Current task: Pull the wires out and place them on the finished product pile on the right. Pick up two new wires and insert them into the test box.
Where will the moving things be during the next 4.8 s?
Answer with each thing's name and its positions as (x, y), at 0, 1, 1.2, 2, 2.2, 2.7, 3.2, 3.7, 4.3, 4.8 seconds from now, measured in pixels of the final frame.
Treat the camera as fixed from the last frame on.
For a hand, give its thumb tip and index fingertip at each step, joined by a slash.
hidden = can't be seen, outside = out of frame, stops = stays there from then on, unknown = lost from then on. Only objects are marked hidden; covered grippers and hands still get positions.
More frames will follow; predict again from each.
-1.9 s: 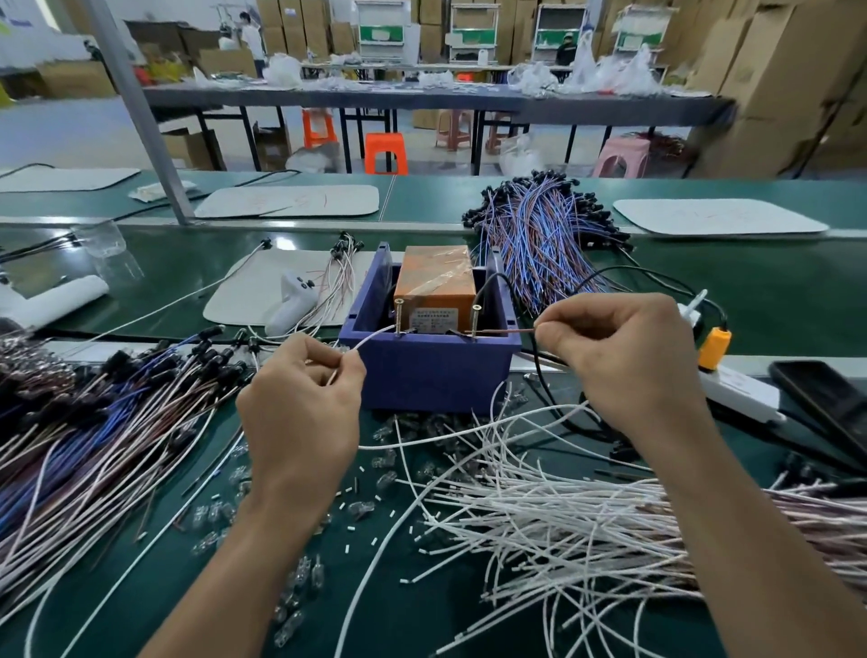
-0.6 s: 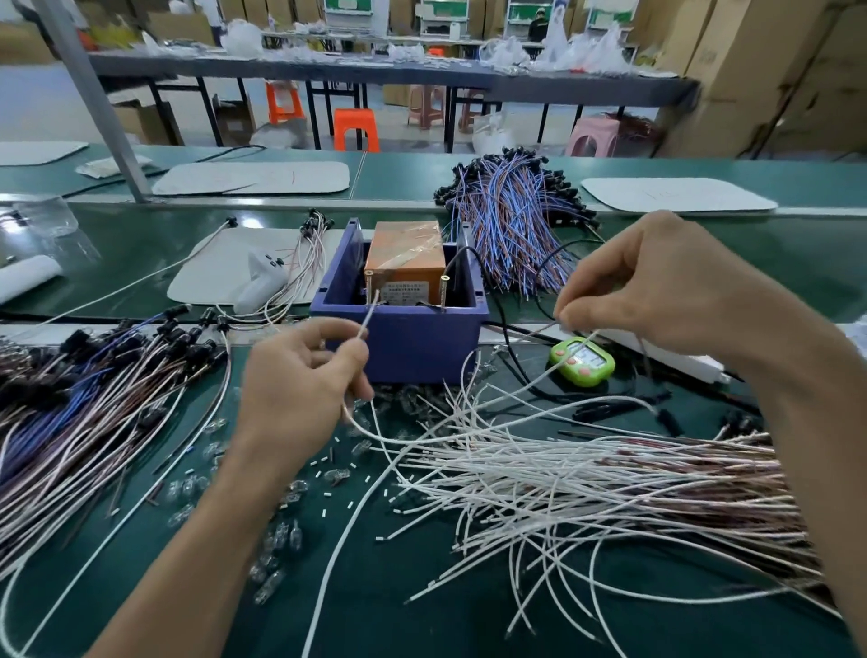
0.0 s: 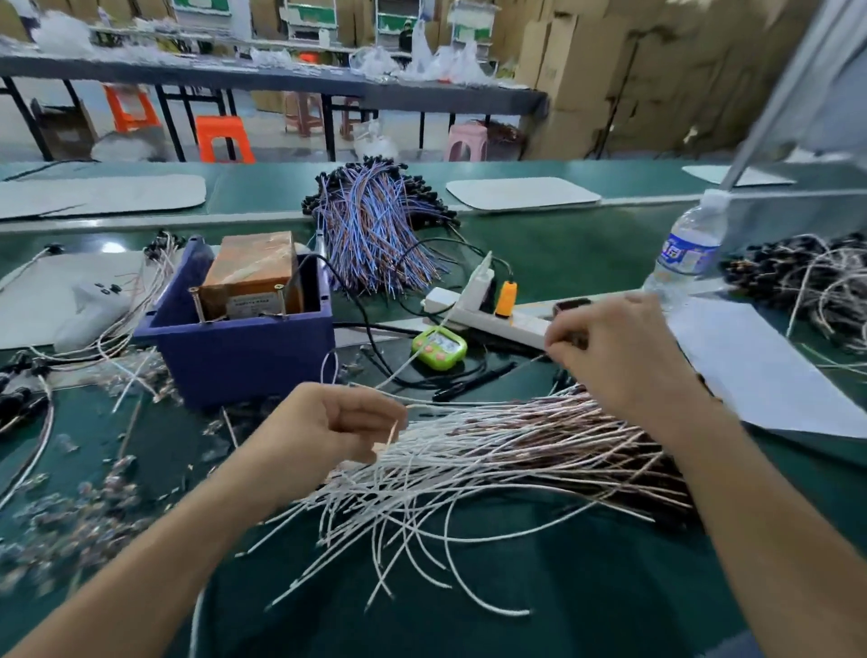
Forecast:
white and brown wire pair with black socket: (481, 403) (460, 413) hidden hidden hidden hidden hidden hidden hidden hidden
white and brown wire pair with black socket: hidden hidden hidden hidden hidden hidden outside outside outside (158, 503)
left hand: (372, 450)/(412, 419) (389, 434)/(395, 413) (395, 433)/(406, 426) (347, 403)/(353, 414) (274, 416)/(288, 410) outside outside outside outside (31, 479)/(40, 449)
right hand: (548, 347)/(543, 355) (508, 426)/(491, 402) (512, 423)/(497, 403) (418, 399)/(394, 386) (308, 408)/(283, 418) (89, 454)/(17, 474) (25, 446)/(18, 464) (14, 469)/(12, 490) outside (151, 409)/(162, 427)

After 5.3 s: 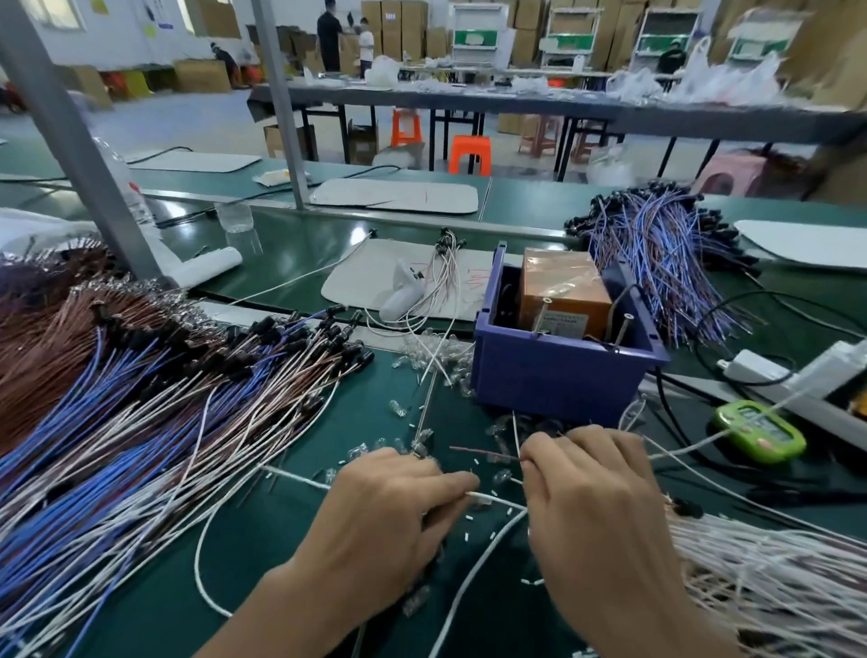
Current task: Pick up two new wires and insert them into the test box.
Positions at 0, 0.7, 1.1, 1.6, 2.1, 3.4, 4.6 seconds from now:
white and brown wire pair with black socket: (499, 501) (509, 433) (513, 439) (516, 443) (498, 442) (554, 449) (569, 476)
left hand: (475, 495)/(478, 489) (385, 427)/(381, 399) (383, 432)/(380, 426) (373, 418)/(364, 415) (350, 413)/(345, 414) (523, 436)/(543, 424) (470, 385)/(483, 377)
right hand: (541, 463)/(534, 477) (604, 448)/(611, 465) (615, 445)/(622, 458) (600, 443)/(601, 460) (586, 447)/(589, 475) (575, 459)/(579, 479) (634, 422)/(625, 426)

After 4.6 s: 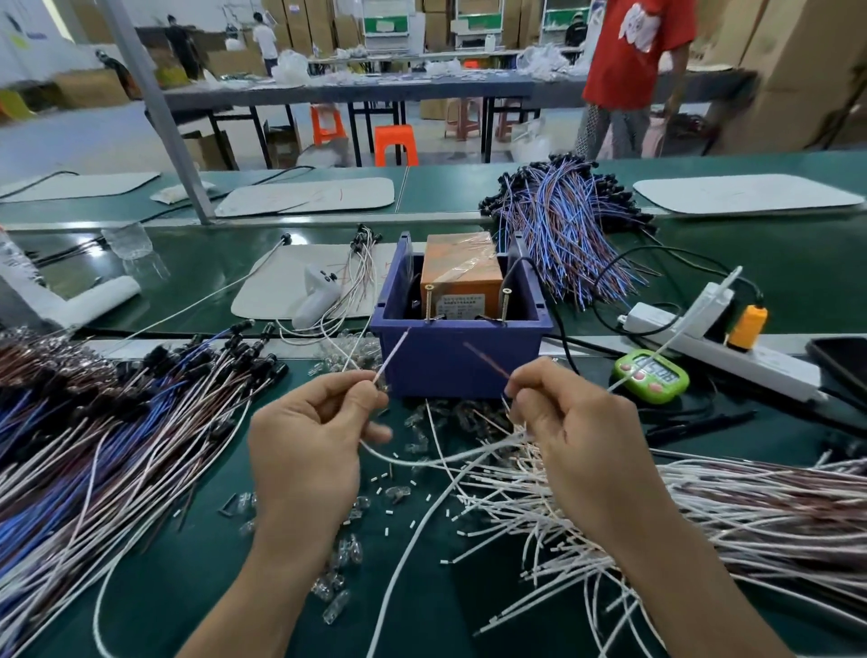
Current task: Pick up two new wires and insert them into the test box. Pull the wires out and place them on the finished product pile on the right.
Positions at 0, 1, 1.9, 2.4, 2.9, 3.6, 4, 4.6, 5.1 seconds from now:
white and brown wire pair with black socket: (467, 454) (531, 427) (580, 448) (749, 467) (693, 460) hidden hidden hidden hidden
left hand: (367, 384)/(375, 373) (399, 355)/(406, 357) (425, 369)/(424, 349) (616, 466)/(637, 465) (553, 422)/(558, 426) (512, 388)/(513, 400) (347, 436)/(367, 419) (160, 478)/(141, 435) (151, 459)/(144, 440)
right hand: (522, 391)/(511, 397) (577, 312)/(585, 316) (650, 330)/(648, 320) (861, 443)/outside (794, 502)/(799, 502) (592, 456)/(557, 410) (400, 435)/(360, 417) (237, 394)/(207, 399) (248, 373)/(223, 389)

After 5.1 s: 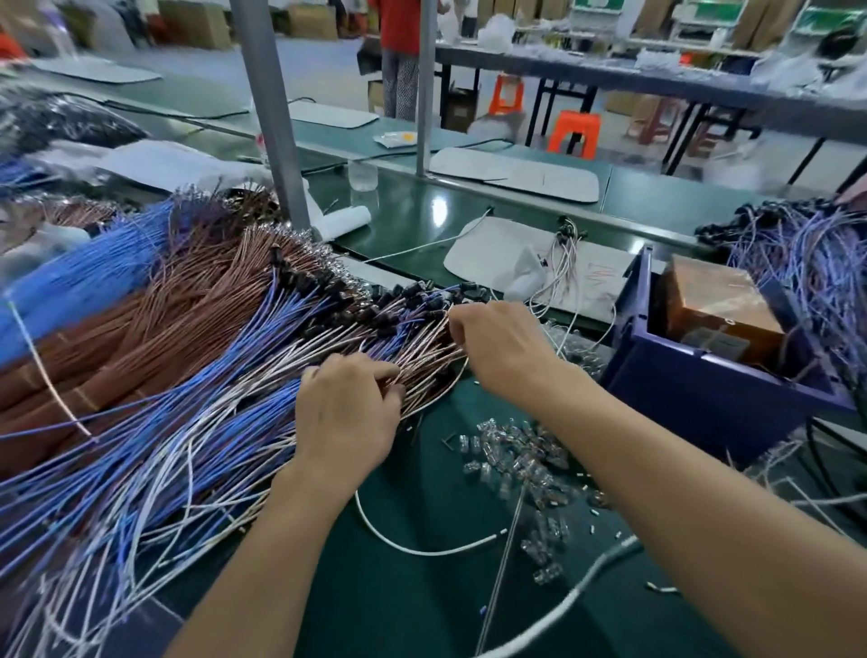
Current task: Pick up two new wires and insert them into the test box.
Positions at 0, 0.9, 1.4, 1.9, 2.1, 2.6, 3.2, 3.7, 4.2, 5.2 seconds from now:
white and brown wire pair with black socket: (427, 355) (702, 468) (807, 490) (737, 474) (733, 466) (717, 466) (734, 476) (822, 523) (828, 493) (815, 508)
left hand: (398, 376)/(392, 358) (601, 430)/(603, 426) (774, 475)/(809, 469) (581, 414)/(582, 407) (550, 361)/(562, 363) (532, 336)/(545, 331) (602, 350)/(605, 349) (674, 400)/(701, 408) (674, 370)/(691, 381) (664, 363)/(680, 383)
right hand: (490, 333)/(463, 339) (798, 519)/(781, 506) (819, 502)/(809, 496) (800, 512)/(800, 508) (797, 513)/(791, 508) (781, 520)/(789, 517) (778, 527)/(778, 520) outside outside outside

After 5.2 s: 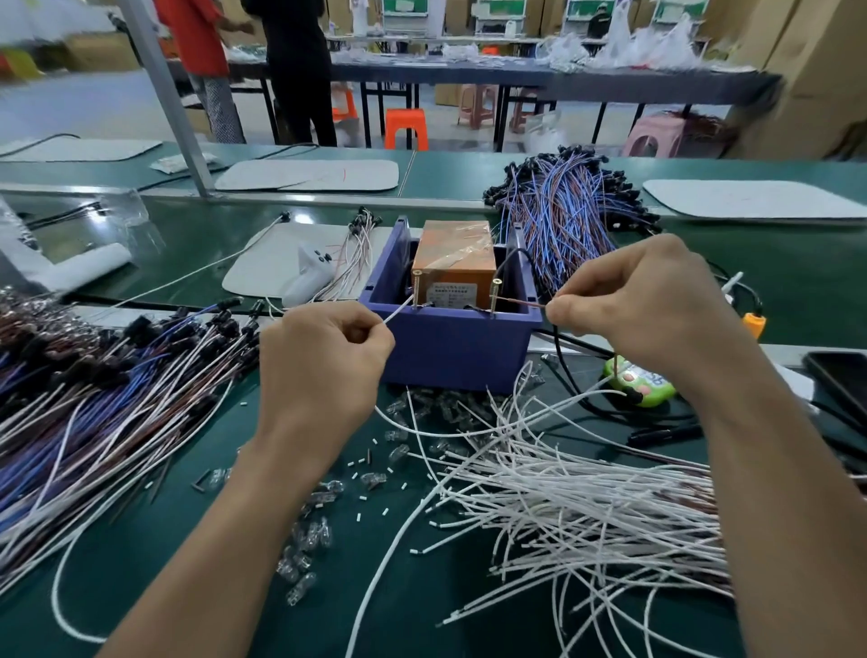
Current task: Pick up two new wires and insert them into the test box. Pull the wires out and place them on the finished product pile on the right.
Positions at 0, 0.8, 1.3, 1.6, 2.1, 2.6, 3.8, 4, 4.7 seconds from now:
white and brown wire pair with black socket: (515, 422) (515, 430) (627, 460) (734, 480) (704, 477) (665, 475) hidden hidden hidden
white and brown wire pair with black socket: hidden hidden hidden hidden hidden hidden hidden (142, 425) (119, 398)
left hand: (378, 328)/(390, 344) (371, 320)/(384, 330) (491, 378)/(502, 372) (575, 431)/(575, 424) (534, 446)/(537, 425) (525, 482)/(563, 463) (138, 446)/(97, 405) (132, 443)/(96, 402) (120, 426)/(113, 393)
right hand: (543, 307)/(550, 309) (532, 302)/(544, 311) (696, 361)/(698, 339) (856, 425)/(858, 406) (763, 529)/(758, 525) (694, 499)/(687, 463) (190, 393)/(159, 373) (183, 399)/(167, 404) (146, 358)/(105, 383)

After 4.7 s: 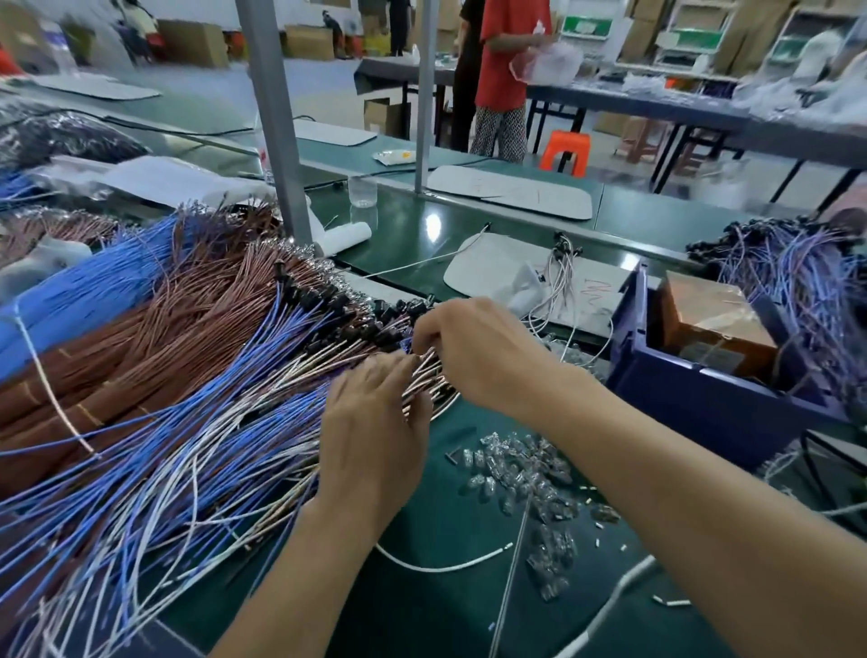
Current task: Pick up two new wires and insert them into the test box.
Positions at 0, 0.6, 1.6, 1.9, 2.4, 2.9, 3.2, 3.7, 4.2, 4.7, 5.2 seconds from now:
white and brown wire pair with black socket: (420, 366) (493, 334) (813, 544) (808, 507) (817, 503) (798, 507) (818, 524) (794, 542) (794, 558) (833, 532) (836, 504)
left hand: (414, 389)/(410, 359) (421, 390)/(426, 360) (689, 446)/(699, 441) (613, 410)/(618, 414) (603, 393)/(592, 372) (574, 397)/(556, 373) (646, 387)/(634, 448) (616, 406)/(630, 422) (678, 475)/(680, 472) (651, 409)/(707, 412) (670, 350)/(676, 364)
right hand: (452, 341)/(415, 352) (581, 314)/(540, 320) outside outside outside outside outside outside outside outside outside

